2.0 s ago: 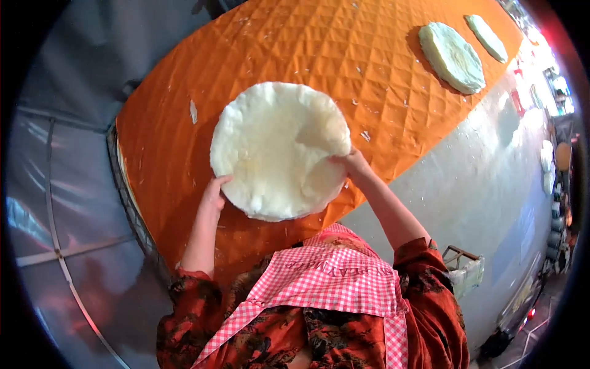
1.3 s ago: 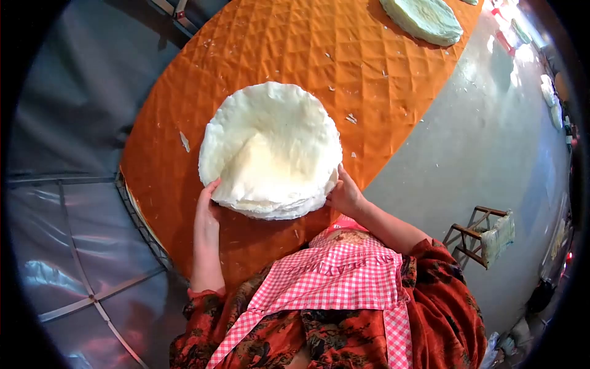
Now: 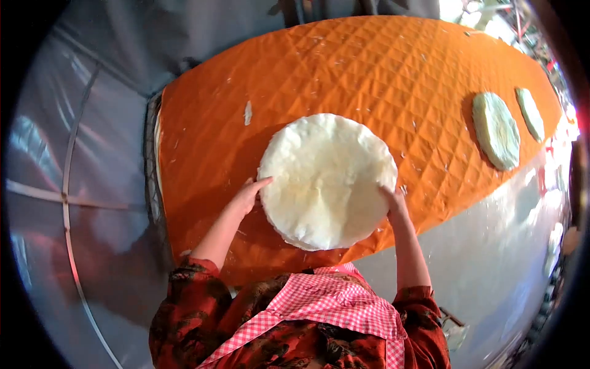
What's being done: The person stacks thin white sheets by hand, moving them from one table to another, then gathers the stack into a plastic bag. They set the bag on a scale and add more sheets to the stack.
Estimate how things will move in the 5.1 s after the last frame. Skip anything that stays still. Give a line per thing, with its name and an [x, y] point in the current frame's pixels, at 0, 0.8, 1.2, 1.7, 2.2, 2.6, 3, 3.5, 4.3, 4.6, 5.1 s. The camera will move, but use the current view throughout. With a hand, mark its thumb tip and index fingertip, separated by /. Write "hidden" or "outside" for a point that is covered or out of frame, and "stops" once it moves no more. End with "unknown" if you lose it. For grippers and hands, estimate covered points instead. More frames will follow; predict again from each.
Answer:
stack of round white sheets: [327, 182] [329, 182] [441, 176] [534, 123] [504, 128] stops
left hand: [272, 178]/[262, 180] [271, 184]/[273, 179] [396, 160]/[388, 151] [511, 95]/[506, 96] [491, 118]/[482, 115] [492, 119]/[483, 116] [484, 118]/[476, 119] [488, 117]/[480, 117] [491, 111]/[484, 113] [485, 111]/[478, 113] [480, 112]/[472, 113]
right hand: [382, 185]/[377, 182] [378, 195]/[380, 178] [478, 191]/[477, 174] [556, 138]/[553, 128] [519, 142]/[517, 135] [520, 144]/[520, 141] [519, 143]/[517, 149] [520, 143]/[519, 151] [520, 148]/[516, 156] [518, 146]/[513, 152] [528, 140]/[521, 138]

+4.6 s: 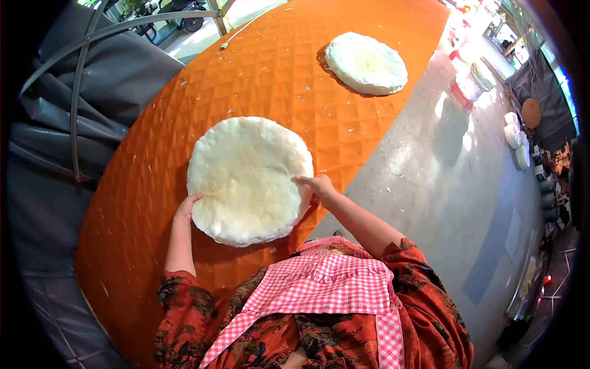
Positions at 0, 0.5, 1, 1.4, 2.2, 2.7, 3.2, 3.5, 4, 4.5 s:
stack of round white sheets: [250, 181] [251, 181] [250, 178] [260, 172] [383, 35] [372, 51] [389, 33] [369, 48] [369, 48] [369, 56]
left hand: [203, 193]/[210, 191] [203, 196]/[209, 193] [207, 196]/[210, 194] [213, 193]/[213, 189] [341, 36]/[336, 44] [351, 54]/[342, 61] [407, 60]/[392, 43] [398, 72]/[386, 59] [402, 68]/[387, 57] [387, 74]/[383, 83]
right hand: [297, 179]/[303, 187] [302, 165]/[294, 166] [290, 170]/[289, 151] [305, 159]/[302, 144] [416, 26]/[407, 23] [399, 48]/[392, 48] [383, 22]/[378, 9] [350, 33]/[343, 26] [349, 30]/[349, 34] [353, 31]/[349, 38]

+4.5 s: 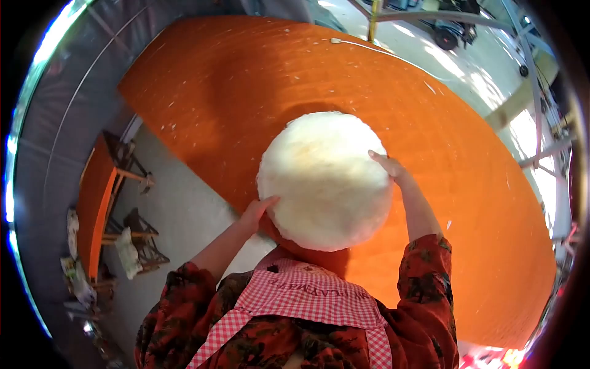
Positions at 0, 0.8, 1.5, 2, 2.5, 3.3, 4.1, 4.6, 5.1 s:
stack of round white sheets: [324, 181] [346, 181] [334, 182] [317, 180] [408, 273] [465, 292] [488, 345] outside outside
left hand: [277, 197]/[280, 201] [281, 196]/[270, 197] [274, 187]/[281, 183] [282, 197]/[285, 192] [378, 273]/[377, 267] [463, 295]/[462, 289] [502, 342]/[499, 339] outside outside
right hand: [371, 154]/[376, 160] [373, 151]/[374, 160] [370, 151]/[367, 157] [361, 165]/[362, 164] [455, 284]/[444, 278] [490, 307]/[482, 302] [490, 367]/[486, 364] outside outside

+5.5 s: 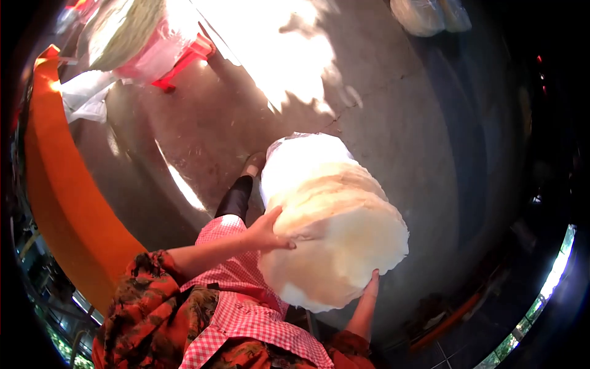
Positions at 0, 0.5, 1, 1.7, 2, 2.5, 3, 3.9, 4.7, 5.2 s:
stack of round white sheets: [336, 254] [338, 253] [330, 246] [329, 244] [326, 233] stops
clear plastic bag: [304, 157] [304, 157] [304, 157] [306, 157] [309, 161] [319, 159] [318, 163] [306, 162] [304, 161] [324, 159]
left hand: [293, 245]/[288, 208] [294, 236]/[288, 207] [287, 273]/[311, 270] [285, 150]/[282, 147] [298, 153]/[295, 151] [332, 152]/[330, 142] [311, 149]/[318, 146] [272, 196]/[269, 191] [274, 217]/[271, 213] [318, 160]/[319, 148]
right hand: [374, 267]/[373, 262] [379, 266]/[374, 262] [382, 215]/[400, 202] [390, 224]/[396, 210] [380, 167]/[378, 167] [363, 161]/[360, 161] [382, 172]/[382, 167] [372, 207]/[372, 207] [375, 223]/[375, 224] [395, 186]/[396, 184]

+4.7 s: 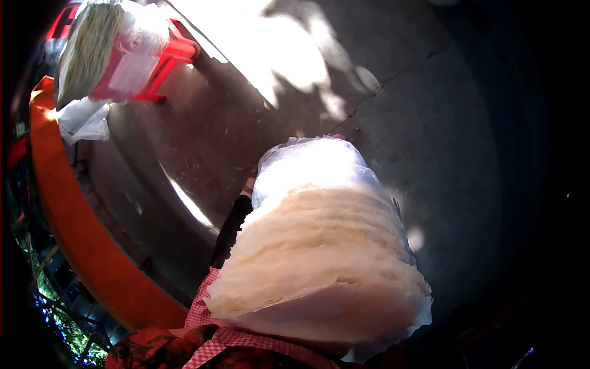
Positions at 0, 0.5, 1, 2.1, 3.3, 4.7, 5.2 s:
clear plastic bag: [315, 169] [334, 172] [340, 210] [299, 184] [388, 244] [315, 362] [339, 340]
left hand: [257, 253]/[254, 248] [290, 190]/[294, 168] [267, 243]/[272, 220] [209, 243]/[216, 240] [370, 260]/[354, 251] [165, 315]/[167, 323] [265, 340]/[278, 342]
right hand: [400, 254]/[400, 255] [427, 222]/[429, 219] [439, 252]/[445, 252] [367, 318]/[364, 313] [424, 314]/[426, 315] outside [347, 360]/[361, 362]

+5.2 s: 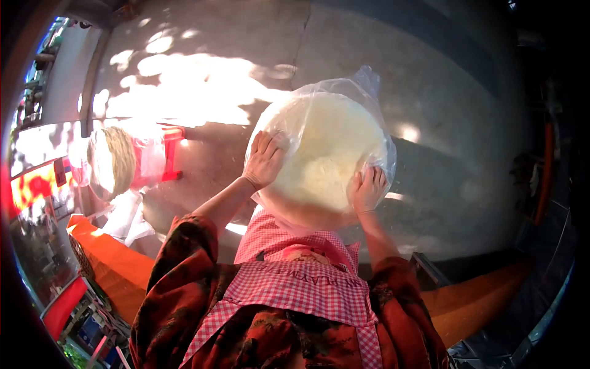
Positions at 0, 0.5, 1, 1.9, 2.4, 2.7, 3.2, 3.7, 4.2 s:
stack of round white sheets: [320, 157] [320, 155] [317, 163] [239, 155] [159, 94] [118, 62] [70, 89] [51, 144] [59, 173]
clear plastic bag: [323, 148] [320, 146] [321, 160] [217, 139] [128, 88] [93, 66] [57, 98] [42, 150] [52, 183]
left hand: [280, 161]/[282, 152] [278, 160]/[280, 150] [324, 215]/[333, 199] [229, 148]/[236, 154] [167, 121]/[173, 123] [132, 107]/[138, 105] [91, 112]/[94, 107] [63, 148]/[64, 143] [74, 176]/[74, 172]
right hand: [359, 174]/[368, 167] [360, 174]/[368, 167] [323, 163]/[331, 159] [152, 175]/[162, 162] [57, 108]/[61, 94] [49, 61]/[49, 58] unknown

